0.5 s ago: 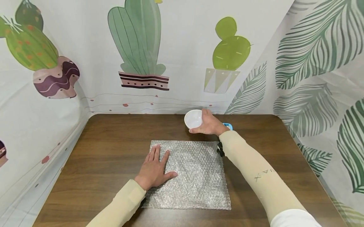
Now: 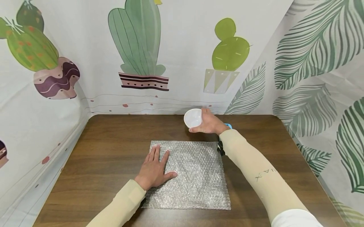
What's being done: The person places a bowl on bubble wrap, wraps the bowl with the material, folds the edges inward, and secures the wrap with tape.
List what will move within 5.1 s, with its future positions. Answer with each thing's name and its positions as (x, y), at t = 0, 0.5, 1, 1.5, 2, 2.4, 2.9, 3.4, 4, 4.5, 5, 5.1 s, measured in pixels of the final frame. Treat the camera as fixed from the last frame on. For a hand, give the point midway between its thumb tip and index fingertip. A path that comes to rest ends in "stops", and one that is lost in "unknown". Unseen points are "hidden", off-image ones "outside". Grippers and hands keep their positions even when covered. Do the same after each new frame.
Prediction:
small white bowl: (196, 119) (196, 117) (195, 116) (195, 114) (196, 114) (195, 115) (194, 116) (193, 118) (193, 121) (192, 123) (191, 125) (191, 126)
right hand: (198, 120) (197, 119) (197, 117) (197, 116) (197, 116) (196, 116) (195, 119) (194, 121) (194, 124) (194, 126) stops

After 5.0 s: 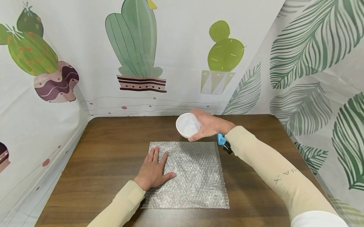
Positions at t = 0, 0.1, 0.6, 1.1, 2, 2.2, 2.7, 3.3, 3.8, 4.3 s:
small white bowl: (188, 125) (188, 126) (187, 128) (188, 129) (187, 133) (187, 135) (186, 137) (186, 139) (187, 140) (187, 142)
right hand: (190, 127) (190, 127) (189, 130) (190, 132) (189, 137) (189, 137) (188, 139) (189, 141) (188, 143) (188, 145)

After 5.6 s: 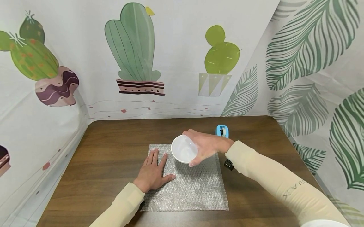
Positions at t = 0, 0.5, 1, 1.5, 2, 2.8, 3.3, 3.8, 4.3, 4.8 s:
small white bowl: (185, 149) (184, 151) (184, 154) (183, 156) (181, 158) (181, 159) (182, 160) stops
right hand: (186, 152) (186, 154) (185, 157) (184, 159) (183, 161) (182, 163) stops

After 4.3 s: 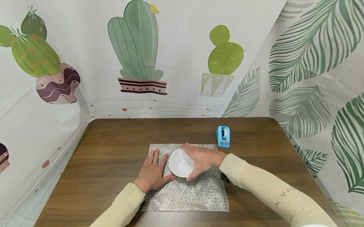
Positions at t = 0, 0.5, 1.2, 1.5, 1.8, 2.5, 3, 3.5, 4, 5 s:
right hand: (183, 164) (184, 165) (184, 167) (184, 166) (185, 165) (186, 165) (189, 166) (195, 165) unknown

